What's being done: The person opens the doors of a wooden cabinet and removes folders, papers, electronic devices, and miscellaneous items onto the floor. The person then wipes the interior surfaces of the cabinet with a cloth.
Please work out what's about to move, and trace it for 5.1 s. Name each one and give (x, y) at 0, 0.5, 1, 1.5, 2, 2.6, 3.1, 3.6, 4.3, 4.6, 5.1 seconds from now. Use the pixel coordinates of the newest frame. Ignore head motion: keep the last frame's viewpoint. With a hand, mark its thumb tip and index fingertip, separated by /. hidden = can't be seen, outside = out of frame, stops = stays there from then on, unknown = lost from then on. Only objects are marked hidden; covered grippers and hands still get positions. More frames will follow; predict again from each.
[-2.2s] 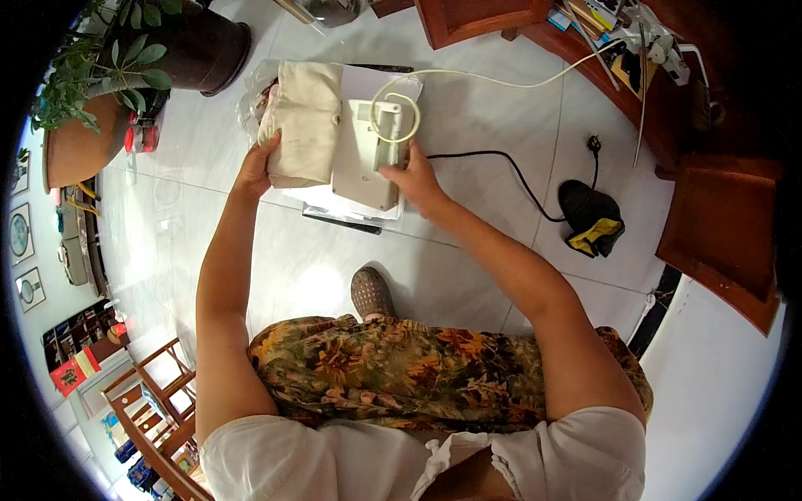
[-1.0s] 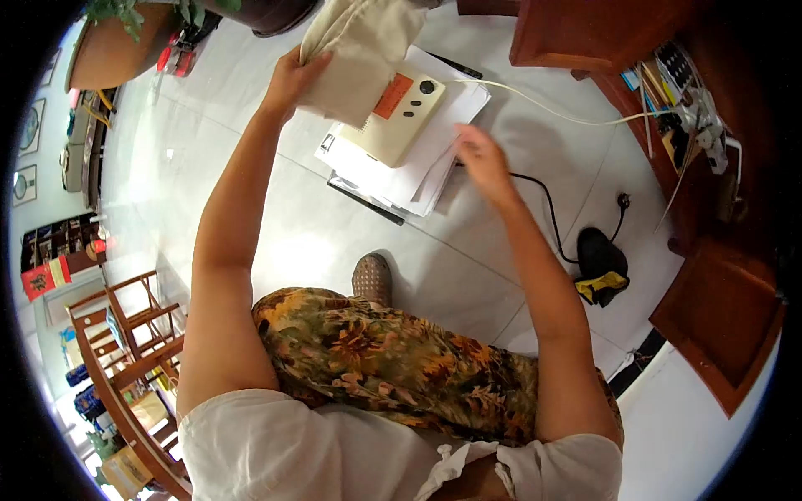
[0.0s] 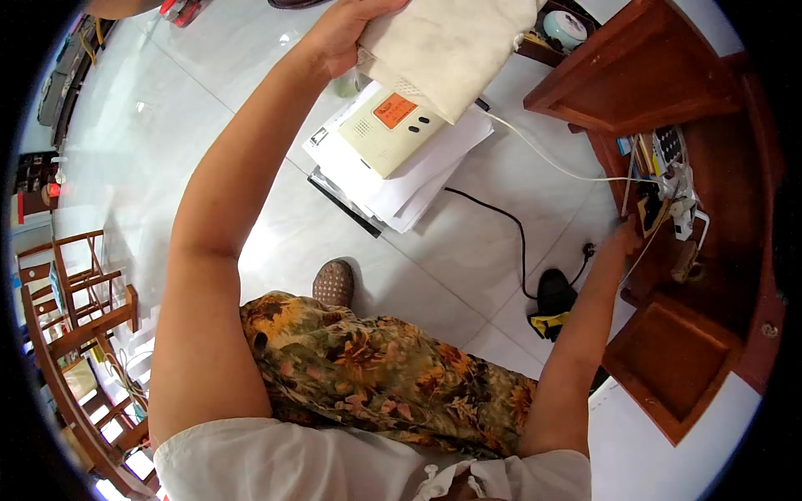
cream fabric pouch: (445, 48) (458, 55) (466, 58) (461, 61) (441, 96) (408, 122) (498, 161) stops
cream power cord: (566, 173) (566, 173) (573, 175) (574, 164) (574, 195) (587, 209) (556, 194) (428, 161) (411, 174) (408, 175) (511, 156)
cream handheld device with clear tube: hidden hidden hidden hidden (678, 245) (678, 245) (678, 245) (678, 245) (666, 235) (667, 240) (639, 228)
left hand: outside outside (438, 10)/(440, 11) (438, 17)/(438, 18) (411, 71)/(410, 70) (397, 100)/(385, 82) (527, 145)/(527, 134) (375, 47)/(377, 54) (371, 81)/(366, 78) (369, 73)/(364, 68) (523, 132)/(514, 101)
right hand: (633, 214)/(636, 236) (641, 188)/(630, 181) (630, 168)/(613, 167) (641, 183)/(638, 175) (636, 207)/(635, 204) (659, 206)/(662, 196) (534, 194)/(534, 173) (640, 228)/(659, 243) (645, 234)/(668, 238) (655, 238)/(663, 240) (584, 212)/(612, 194)

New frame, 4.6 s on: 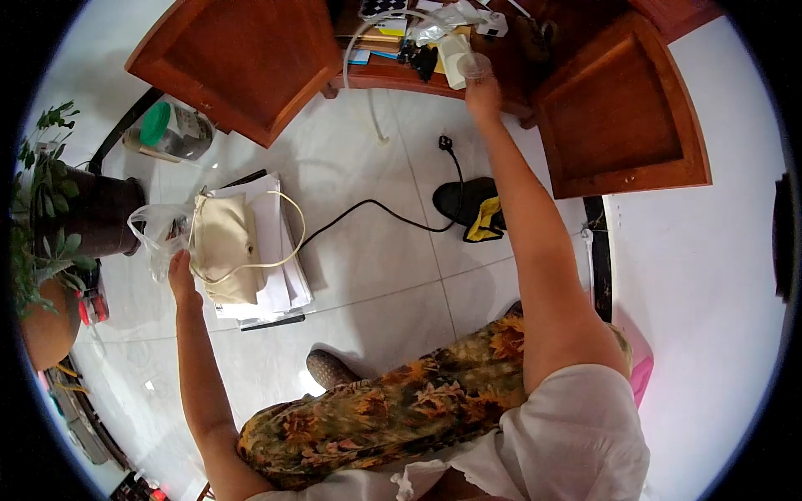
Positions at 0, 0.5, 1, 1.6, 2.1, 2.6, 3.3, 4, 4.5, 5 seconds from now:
cream power cord: (281, 263) (276, 193) stops
cream handheld device with clear tube: (457, 59) (284, 167) (207, 201) (192, 242) (182, 255) hidden hidden hidden hidden hidden
thin metal rod: hidden hidden hidden (246, 305) (243, 311) (254, 353) stops
bunch of black binder clips: (419, 59) (419, 59) (419, 59) (419, 59) (419, 59) (412, 51) (422, 53) (394, 106) (359, 159) (332, 173)
small black and yellow clip pack: hidden hidden hidden hidden hidden hidden hidden (364, 162) (354, 161) (317, 155)
left hand: (185, 251)/(184, 248) (215, 214)/(211, 192) (195, 221)/(190, 189) (190, 248)/(185, 230) (164, 254)/(168, 244) (193, 245)/(200, 243) (209, 243)/(209, 237) (208, 244)/(209, 238) (207, 245)/(210, 239) (190, 229)/(188, 223)
right hand: (463, 67)/(476, 57) (305, 185)/(306, 143) (226, 274)/(225, 196) (264, 295)/(251, 273) (341, 132)/(343, 128) (403, 62)/(419, 42) (419, 53)/(423, 41) (385, 101)/(382, 89) (357, 169)/(355, 143) (333, 151)/(319, 135)

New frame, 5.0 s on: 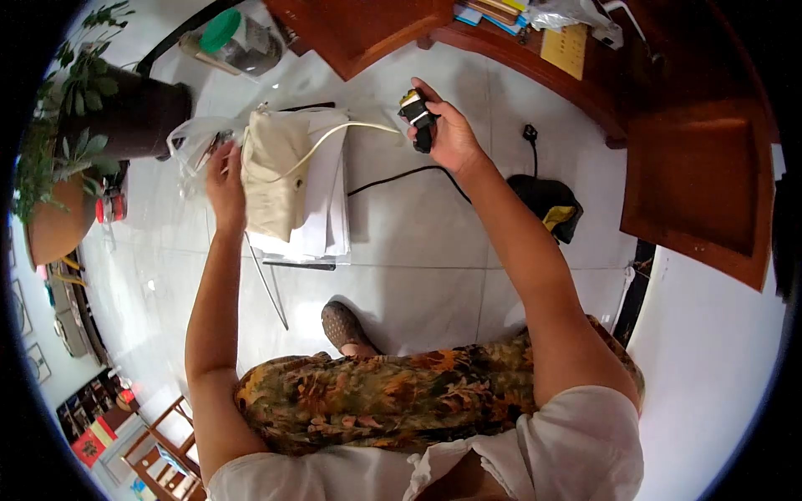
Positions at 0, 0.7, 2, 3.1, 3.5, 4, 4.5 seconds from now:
bunch of black binder clips: (422, 129) (287, 195) (274, 196) stops
small black and yellow clip pack: (412, 105) (273, 166) hidden hidden hidden hidden hidden
black power cord with plug: (432, 168) (432, 168) (432, 168) (432, 168) (432, 168) (437, 169) (404, 170)
left hand: (237, 149)/(235, 141) (281, 164)/(291, 157) (251, 174)/(244, 186) (316, 176)/(313, 149) (262, 173)/(260, 160) (266, 167)/(261, 149) (361, 194)/(380, 176)
right hand: (428, 105)/(414, 83) (299, 156)/(289, 149) (462, 33)/(464, 26) (316, 159)/(320, 156) (500, 111)/(519, 101) (504, 132)/(511, 133) (277, 178)/(280, 153)

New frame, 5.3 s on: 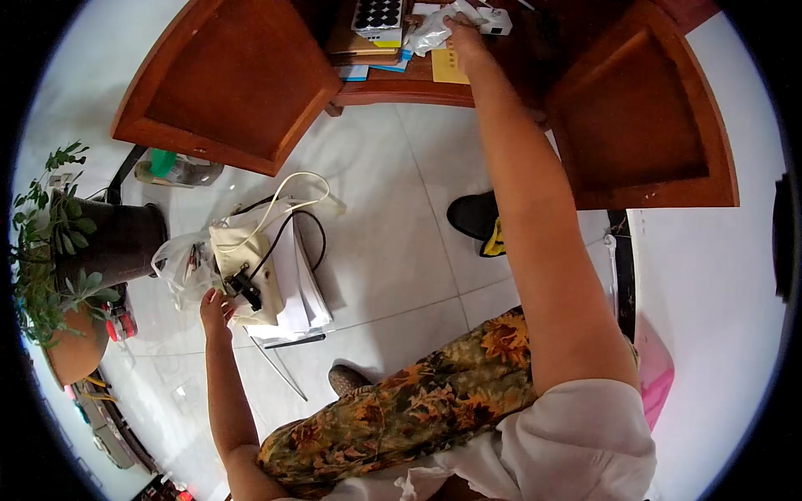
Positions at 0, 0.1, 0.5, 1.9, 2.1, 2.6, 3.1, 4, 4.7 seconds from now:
small translucent plastic bag: (439, 28) (440, 25) (418, 61) (258, 267) (257, 263) (187, 268) (199, 274) (187, 257) (187, 257)
left hand: (218, 288)/(216, 287) (220, 289)/(218, 286) (204, 270)/(200, 260) (243, 279)/(239, 266) (240, 278)/(235, 265) (157, 282)/(163, 275) (206, 288)/(215, 293) unknown
right hand: (441, 16)/(447, 12) (449, 17)/(446, 15) (421, 51)/(418, 44) (293, 259)/(287, 259) (296, 256)/(277, 255) (305, 233)/(285, 214) (316, 207)/(306, 189) (397, 48)/(404, 54) (385, 32)/(398, 40)

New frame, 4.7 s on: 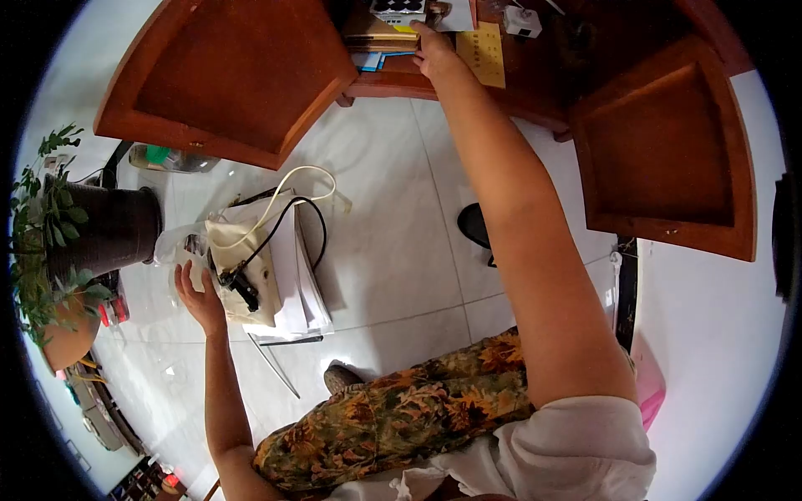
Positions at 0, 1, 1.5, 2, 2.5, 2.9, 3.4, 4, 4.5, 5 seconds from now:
brown notebooks with sheet of black pads: (390, 21) (423, 49) (404, 109) (394, 153) (277, 273) (222, 287) (223, 280) (225, 277) (205, 252) (210, 268)
white and blue mask packets: (399, 54) (444, 91) hidden hidden hidden (283, 301) (289, 242) (306, 243) (182, 314) (220, 294)
left hand: (203, 271)/(189, 261) (210, 275)/(201, 265) (216, 255)/(209, 245) (236, 260)/(226, 246) (239, 294)/(249, 276) (186, 304)/(202, 284) (196, 294)/(210, 284) (200, 294)/(213, 289) (194, 297)/(204, 282) (192, 290)/(203, 279)
right hand: (409, 22)/(420, 32) (448, 58)/(458, 64) (434, 129)/(432, 129) (441, 167)/(427, 166) (320, 288)/(331, 259) (269, 295)/(279, 255) (288, 278)/(287, 256) (305, 256)/(315, 245) (213, 318)/(200, 275) (278, 192)/(274, 177)

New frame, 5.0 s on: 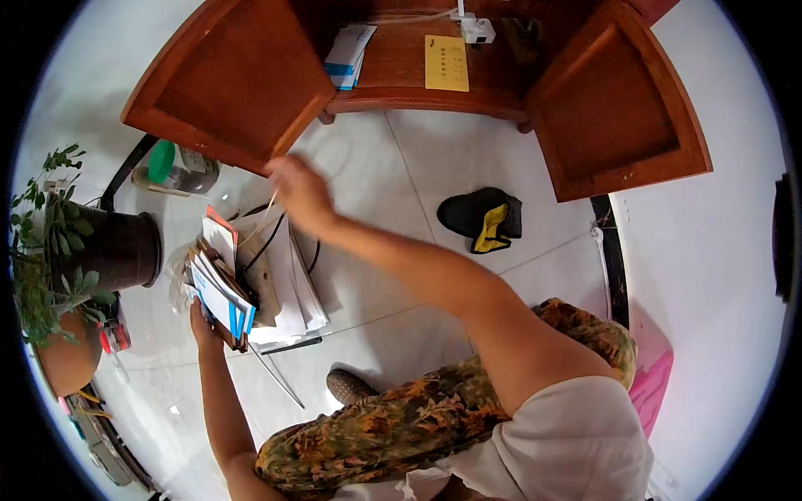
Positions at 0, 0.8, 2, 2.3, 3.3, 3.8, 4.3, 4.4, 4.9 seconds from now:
brown notebooks with sheet of black pads: (211, 278) (207, 277) (211, 260) stops
yellow booklet: (446, 63) (446, 63) (433, 51) (403, 34) (347, 50) (378, 49) (286, 181) (243, 219) (200, 288)
white and blue mask packets: (348, 56) (348, 56) (348, 56) (348, 56) (360, 68) (366, 75) (299, 233) (275, 270) (232, 311)
left hand: (193, 298)/(204, 289) (190, 301)/(192, 302) (195, 277)/(183, 274) (198, 275)/(189, 273) (199, 272)/(192, 268) (201, 273)/(193, 267) (201, 253)/(205, 237) (190, 254)/(206, 229) (185, 289)/(181, 285)
right hand: (275, 186)/(271, 172) (447, 83)/(474, 74) (440, 70)/(452, 69) (412, 41)/(421, 40) (330, 64)/(344, 57) (378, 65)/(388, 58) (308, 214)/(310, 195) (280, 251)/(275, 226) (256, 291)/(240, 266)

